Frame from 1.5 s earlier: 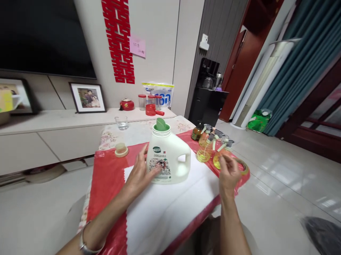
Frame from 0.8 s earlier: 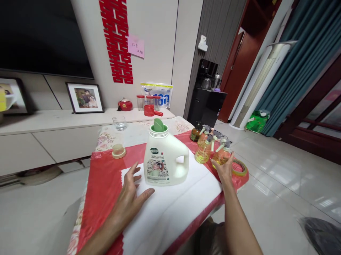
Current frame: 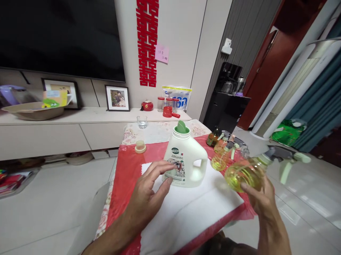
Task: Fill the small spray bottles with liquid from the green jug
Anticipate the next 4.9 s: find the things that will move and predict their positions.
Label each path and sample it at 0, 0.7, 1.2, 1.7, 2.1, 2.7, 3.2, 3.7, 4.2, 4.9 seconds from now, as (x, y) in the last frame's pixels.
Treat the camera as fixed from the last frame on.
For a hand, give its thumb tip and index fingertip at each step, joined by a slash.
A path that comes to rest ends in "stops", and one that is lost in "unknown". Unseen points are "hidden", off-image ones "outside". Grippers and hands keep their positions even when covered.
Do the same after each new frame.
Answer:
yellow ribbed spray bottle: (244, 176) (190, 217) (182, 209) (187, 195) (226, 161) (201, 130) (202, 127) (198, 122) (195, 116) (194, 109)
grey and green spray head: (281, 157) (202, 167) (179, 169) (114, 137) (120, 144) (131, 146) (134, 146) (134, 147) (135, 147) (137, 149)
left hand: (169, 177)/(175, 167) (197, 186)/(206, 180) (195, 189)/(182, 173) (132, 142)/(131, 133) (126, 142)/(130, 139) (136, 148)/(138, 143) (138, 148)/(140, 143) (139, 149)/(141, 144) (140, 150)/(142, 145) (143, 151)/(144, 146)
right hand: (238, 182)/(247, 162) (214, 237)/(177, 203) (191, 236)/(174, 180) (181, 214)/(188, 175) (215, 175)/(229, 144) (204, 136)/(199, 115) (213, 132)/(194, 114) (213, 120)/(190, 114) (207, 113)/(189, 111) (198, 111)/(186, 112)

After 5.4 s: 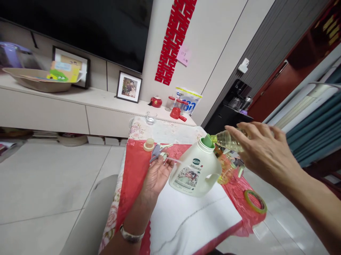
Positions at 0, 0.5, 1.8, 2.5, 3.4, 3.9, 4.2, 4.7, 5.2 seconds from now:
yellow ribbed spray bottle: (230, 140) (223, 189) (194, 187) (191, 185) (197, 190) (193, 192) (192, 194) (161, 160) (171, 140)
grey and green spray head: (158, 152) (156, 153) (165, 155) (160, 154) (167, 155) (169, 154) (169, 154) (151, 135) (175, 124)
left hand: (164, 154)/(163, 148) (163, 153)/(162, 148) (171, 168)/(175, 162) (168, 159)/(168, 156) (173, 167)/(174, 164) (174, 166)/(177, 160) (172, 167)/(178, 160) (162, 146)/(163, 138) (175, 133)/(176, 129)
right hand: (245, 144)/(230, 128) (226, 196)/(223, 169) (192, 197)/(197, 170) (196, 199)/(210, 171) (215, 194)/(211, 178) (210, 197)/(207, 181) (205, 204)/(204, 183) (203, 212)/(204, 194) (237, 186)/(243, 184)

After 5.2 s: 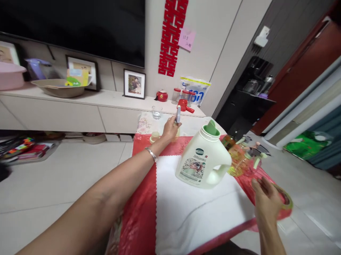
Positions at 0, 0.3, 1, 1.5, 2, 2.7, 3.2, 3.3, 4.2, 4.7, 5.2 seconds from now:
grey and green spray head: (178, 115) (172, 118) stops
yellow ribbed spray bottle: (238, 165) (238, 165) (240, 164) (252, 187) outside (202, 242) (204, 219) (207, 219) (231, 133) (228, 125) (221, 114)
grey and green spray head: (256, 154) (256, 154) (255, 154) (282, 158) (236, 205) (192, 202) (172, 171) (163, 158) (154, 151) stops
left hand: (178, 124)/(180, 120) (175, 126)/(173, 122) (176, 132)/(169, 118) (192, 145)/(197, 140) (233, 218)/(238, 202) (209, 204)/(202, 185) (198, 174)/(185, 164) (186, 163)/(175, 155) (166, 157)/(165, 154) stops
right hand: (252, 178)/(261, 176) (240, 170)/(255, 166) (229, 163)/(238, 163) (252, 194)/(245, 170) (218, 224)/(198, 207) (211, 239)/(197, 190) (201, 212)/(215, 186) (203, 213)/(217, 187) (241, 144)/(239, 119) (247, 132)/(226, 115) (240, 118)/(220, 115)

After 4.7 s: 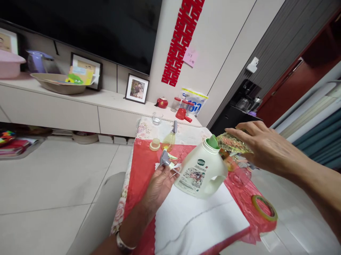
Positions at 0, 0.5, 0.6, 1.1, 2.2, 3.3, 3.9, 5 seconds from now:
yellow ribbed spray bottle: (234, 144) (233, 137) (233, 136) (235, 133) (219, 208) (197, 195) (195, 199) (186, 199)
grey and green spray head: (166, 159) (166, 160) (166, 160) (166, 160) (167, 163) (171, 164) (166, 164) (165, 161)
left hand: (171, 166)/(169, 163) (171, 166)/(170, 162) (171, 166)/(170, 162) (171, 166)/(169, 164) (173, 166)/(171, 167) (175, 177)/(177, 167) (172, 174)/(171, 174) (168, 176)/(172, 168)
right hand: (244, 148)/(227, 132) (239, 136)/(222, 131) (238, 136)/(222, 131) (247, 136)/(225, 131) (221, 218)/(222, 190) (196, 205)/(200, 180) (202, 217)/(215, 189) (204, 203)/(189, 195)

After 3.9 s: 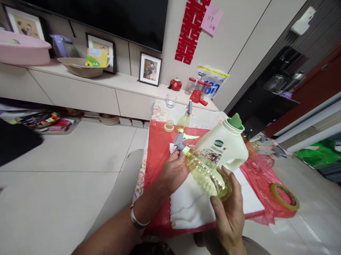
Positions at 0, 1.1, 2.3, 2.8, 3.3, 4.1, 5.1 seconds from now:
yellow ribbed spray bottle: (209, 176) (200, 177) (193, 176) (192, 172) (182, 149) (182, 134) (183, 128)
grey and green spray head: (181, 142) (180, 138) (173, 137) (173, 137) (172, 120) (183, 116) (187, 114)
left hand: (187, 152)/(185, 151) (184, 152)/(187, 146) (177, 149)/(178, 145) (175, 147)/(177, 139) (186, 146)/(178, 128) (187, 135)/(183, 123) (187, 137)/(183, 120)
right hand: (217, 193)/(232, 171) (219, 182)/(203, 173) (213, 182)/(195, 184) (206, 182)/(201, 171) unknown

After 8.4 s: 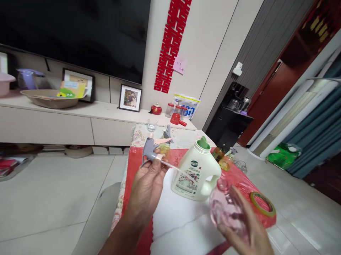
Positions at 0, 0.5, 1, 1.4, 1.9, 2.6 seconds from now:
pink spray bottle: (228, 210) (231, 155) (223, 147) (220, 141) (221, 132) (231, 139)
grey and pink spray head: (152, 149) (155, 159) (159, 162) (160, 162) (161, 161) (156, 161)
left hand: (160, 156)/(157, 153) (160, 166)/(158, 164) (163, 167)/(161, 166) (165, 168)/(162, 167) (165, 168)/(162, 167) (163, 167)/(159, 168)
right hand: (222, 216)/(233, 187) (228, 162)/(234, 139) (226, 153)/(223, 133) (232, 144)/(217, 133) (224, 134)/(214, 131) (242, 146)/(231, 132)

